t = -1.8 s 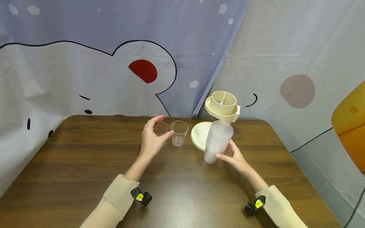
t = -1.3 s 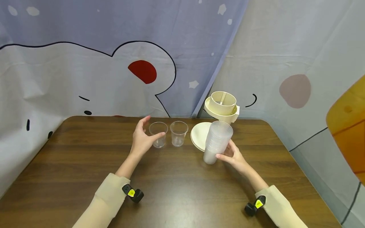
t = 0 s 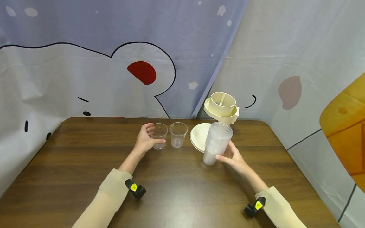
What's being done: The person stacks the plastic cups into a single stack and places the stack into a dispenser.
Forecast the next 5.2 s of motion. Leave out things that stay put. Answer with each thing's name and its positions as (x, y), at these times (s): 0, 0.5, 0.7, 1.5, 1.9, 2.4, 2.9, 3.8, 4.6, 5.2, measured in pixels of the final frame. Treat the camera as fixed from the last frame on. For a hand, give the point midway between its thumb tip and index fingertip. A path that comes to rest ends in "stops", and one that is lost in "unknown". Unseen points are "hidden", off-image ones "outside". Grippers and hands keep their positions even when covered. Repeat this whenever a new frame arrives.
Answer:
clear plastic cup: (158, 135) (159, 136) (158, 136) (156, 126) (159, 124) (167, 125) (178, 125) (198, 121) (209, 116) (216, 116)

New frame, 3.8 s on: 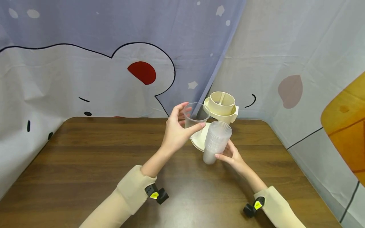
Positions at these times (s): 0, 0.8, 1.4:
clear plastic cup: (196, 118) (207, 114) (214, 114)
left hand: (195, 113) (206, 108) (211, 109)

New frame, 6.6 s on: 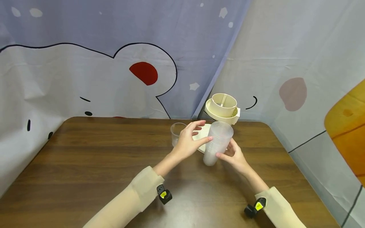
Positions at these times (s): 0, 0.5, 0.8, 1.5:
left hand: (208, 129) (186, 123) (183, 125) (180, 128)

